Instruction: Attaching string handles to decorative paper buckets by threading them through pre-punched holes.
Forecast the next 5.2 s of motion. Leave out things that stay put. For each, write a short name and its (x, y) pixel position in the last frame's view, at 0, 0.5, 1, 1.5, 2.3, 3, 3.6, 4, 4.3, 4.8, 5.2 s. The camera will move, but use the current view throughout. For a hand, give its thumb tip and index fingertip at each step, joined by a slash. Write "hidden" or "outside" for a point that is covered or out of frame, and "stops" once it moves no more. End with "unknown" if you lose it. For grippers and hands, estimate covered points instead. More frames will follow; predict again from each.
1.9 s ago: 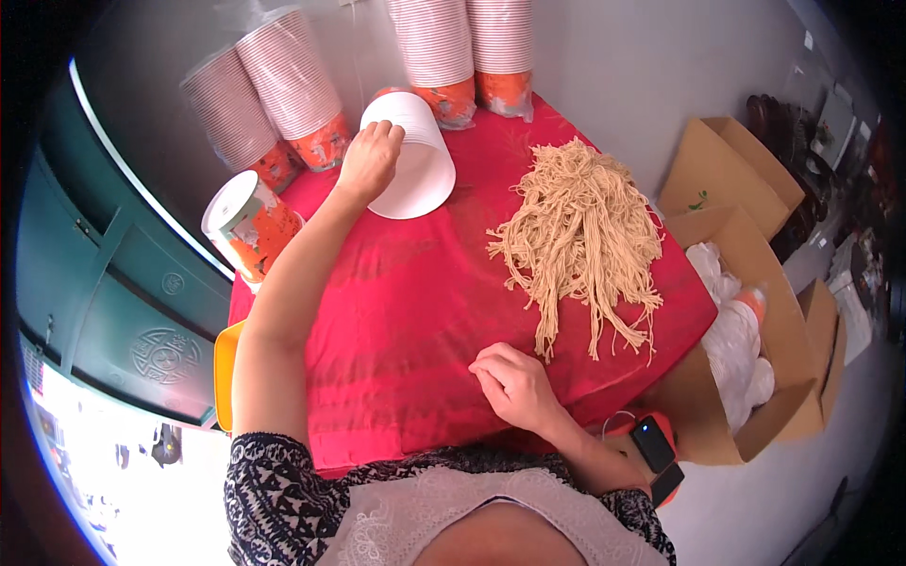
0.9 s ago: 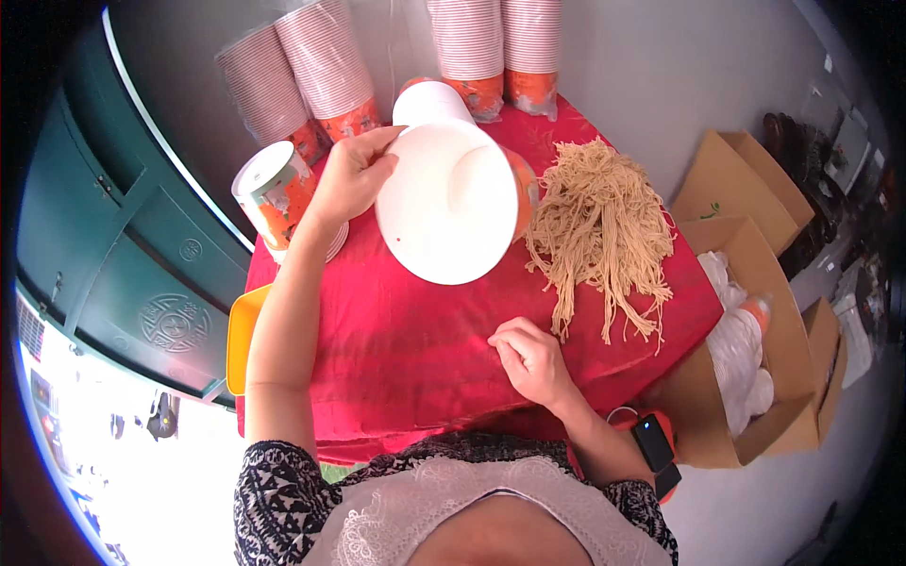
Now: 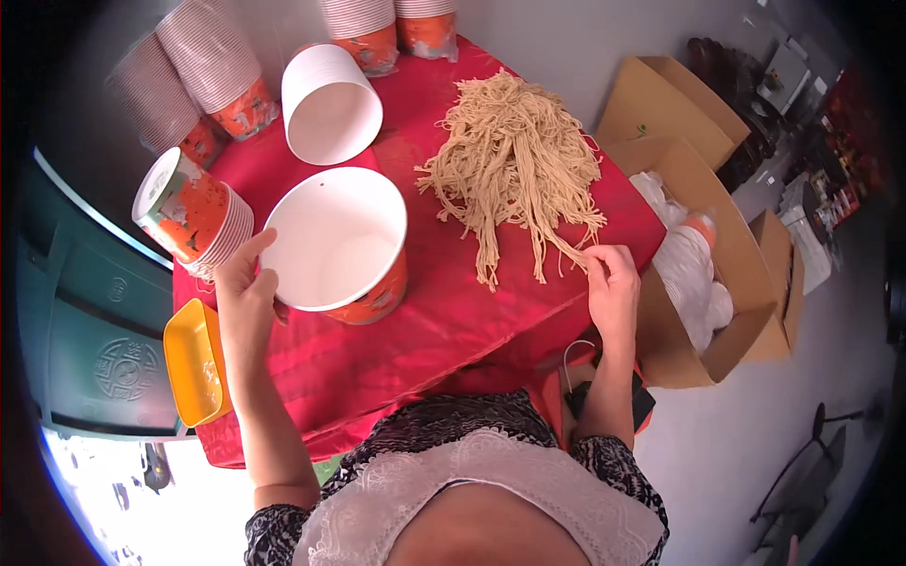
tan string handle: (559, 243) (556, 240) (505, 261) (441, 272) (438, 291) (451, 283) (452, 279) stops
left hand: (268, 273)/(273, 231) (237, 276)/(224, 252) (243, 305)/(226, 273) (322, 341)/(332, 330) (359, 347)/(354, 344) (350, 333)/(344, 319) (336, 332)/(331, 313) (337, 326)/(334, 309) (345, 308)/(367, 273) (357, 297)/(355, 295) (370, 304)/(358, 314)
right hand: (592, 257)/(592, 251) (561, 269)/(570, 268) (498, 344)/(505, 341) (409, 338)/(405, 328) (393, 353)/(398, 353) (405, 336)/(411, 338) (402, 326)/(410, 330) (402, 322)/(408, 327) (396, 318)/(400, 316) stops

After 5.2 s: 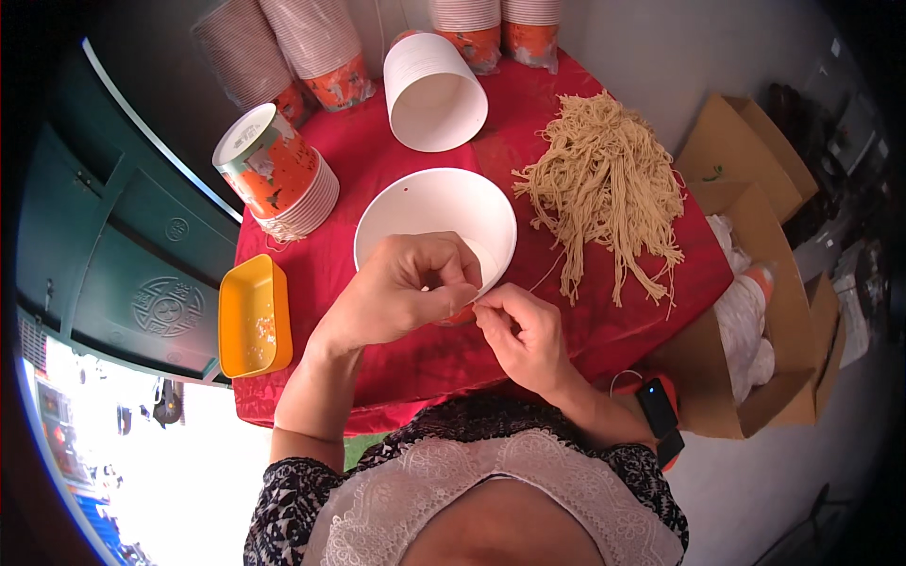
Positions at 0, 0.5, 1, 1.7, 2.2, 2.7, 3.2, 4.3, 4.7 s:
tan string handle: (539, 284) (542, 275) (517, 242) (502, 232) (502, 237) (501, 234) (497, 230) (507, 243) (505, 245)
left hand: (465, 296)/(451, 303) (492, 264)/(490, 268) (493, 266)/(495, 255) (494, 256)/(491, 256) (490, 257)/(482, 252) (487, 261)/(480, 252) (477, 258)/(473, 250) (465, 242)/(462, 247) (466, 238)/(462, 239)
right hand: (478, 309)/(481, 307) (501, 287)/(500, 284) (536, 260)/(531, 255) (509, 253)/(511, 240) (501, 265)/(508, 263) (505, 248)/(504, 239) (506, 248)/(495, 229) (512, 282)/(510, 278) (508, 272)/(512, 272)

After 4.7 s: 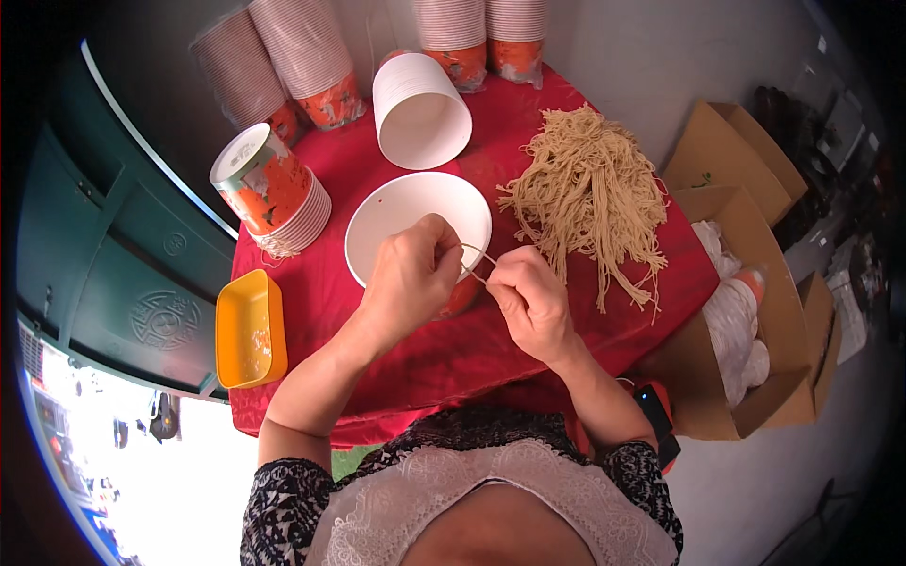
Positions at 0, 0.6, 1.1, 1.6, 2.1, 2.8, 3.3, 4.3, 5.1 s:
orange paper bucket with white interior: (420, 245) (421, 244) (420, 244) (421, 244) (420, 244) (424, 244) (423, 245) (473, 344) (419, 247)
tan string handle: (487, 256) (479, 265) (477, 264) (475, 266) (476, 265) (487, 280) (487, 279) (525, 262) (494, 235)
left hand: (450, 251)/(446, 251) (462, 289)/(462, 278) (464, 270)/(461, 260) (460, 263)/(461, 257) (463, 277)/(461, 271) (446, 283)/(451, 283) (437, 286)/(445, 293) (381, 370)/(398, 342) (428, 296)/(417, 295)
right hand: (490, 282)/(494, 281) (479, 263)/(483, 258) (479, 268)/(481, 268) (480, 268)/(473, 276) (479, 271)/(478, 272) (496, 278)/(514, 287) (500, 275)/(510, 285) (532, 278)/(540, 302) (609, 276)/(583, 287)

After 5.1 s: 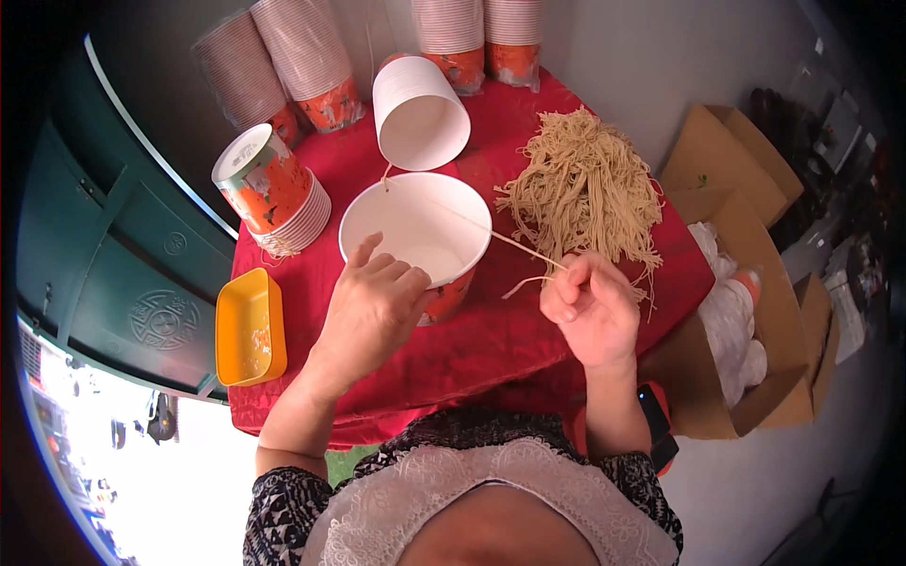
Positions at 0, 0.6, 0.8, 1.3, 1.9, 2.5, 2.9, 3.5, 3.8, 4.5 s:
tan string handle: (491, 233) (457, 256) (461, 253) (472, 240) (472, 242) (469, 248) stops
left hand: (426, 294)/(416, 293) (479, 346)/(480, 304) (484, 327)/(482, 307) (467, 330)/(466, 320) (414, 292)/(417, 287) (397, 281)/(394, 277) (399, 282)/(398, 281) (400, 283)/(400, 281) (427, 298)/(441, 278) (437, 306)/(426, 310)
right hand: (603, 273)/(578, 284) (577, 270)/(559, 304) (579, 276)/(560, 310) (514, 316)/(508, 296) (479, 322)/(484, 320) (477, 319)/(483, 313) (483, 320)/(489, 325) (477, 316)/(481, 323) (464, 309)/(474, 316) (460, 309)/(463, 305)

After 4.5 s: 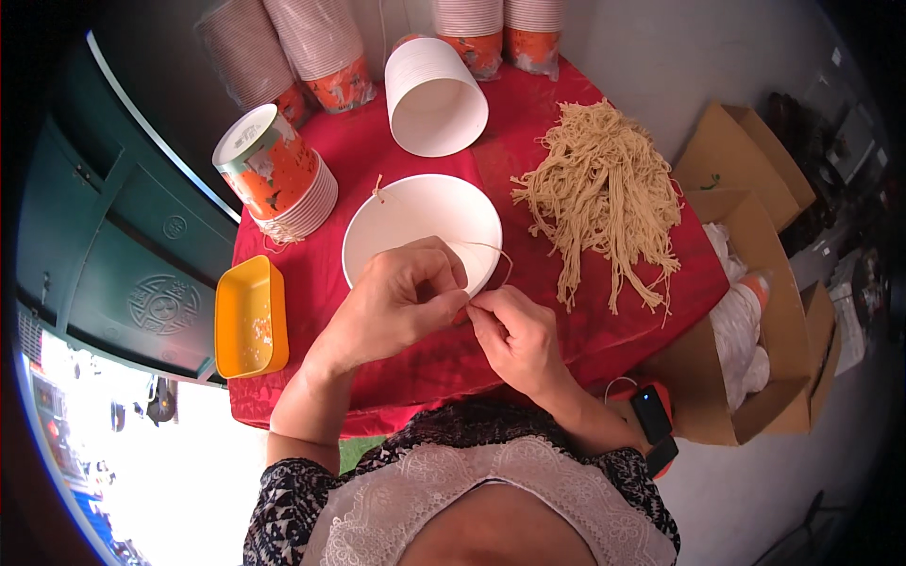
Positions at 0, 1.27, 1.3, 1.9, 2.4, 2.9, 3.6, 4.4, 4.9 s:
tan string handle: (481, 245) (485, 226) (484, 226) (482, 235) (486, 233) (491, 236) (489, 231) (480, 234) (486, 244)
left hand: (451, 304)/(440, 308) (480, 279)/(476, 282) (478, 276)/(474, 280) (477, 282)/(470, 270) (482, 283)/(472, 272) (479, 269)/(474, 265) (471, 279)/(474, 267) (476, 283)/(469, 272) (459, 273)/(456, 273)
right hand: (474, 306)/(478, 302) (509, 273)/(503, 266) (510, 268)/(503, 260) (494, 279)/(493, 265) (495, 274)/(503, 268) (490, 284)/(498, 280) (496, 272)/(499, 267) (493, 282)/(492, 272) (494, 296)/(499, 295)

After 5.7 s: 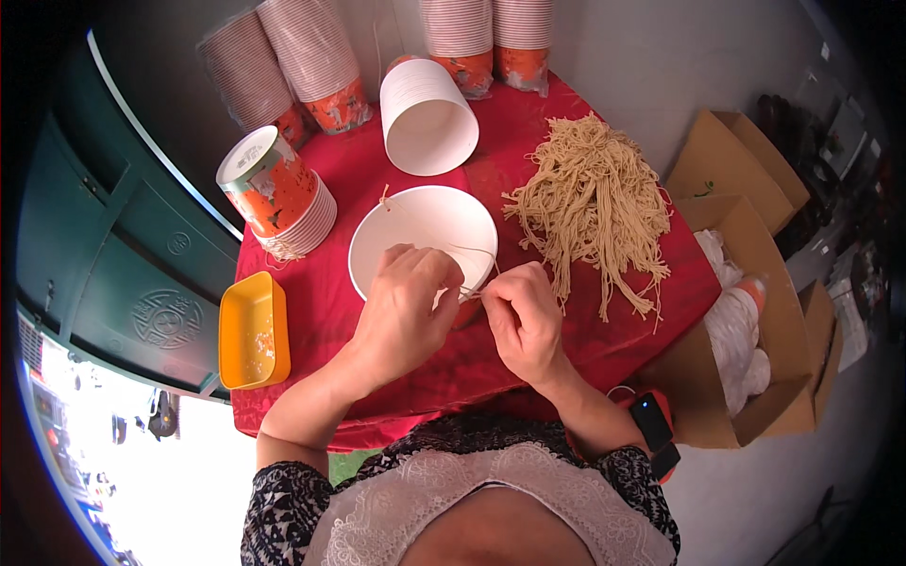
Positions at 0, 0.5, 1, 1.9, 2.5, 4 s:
left hand: (450, 291)/(447, 281) (450, 309)/(456, 299) (457, 295)/(460, 287) stops

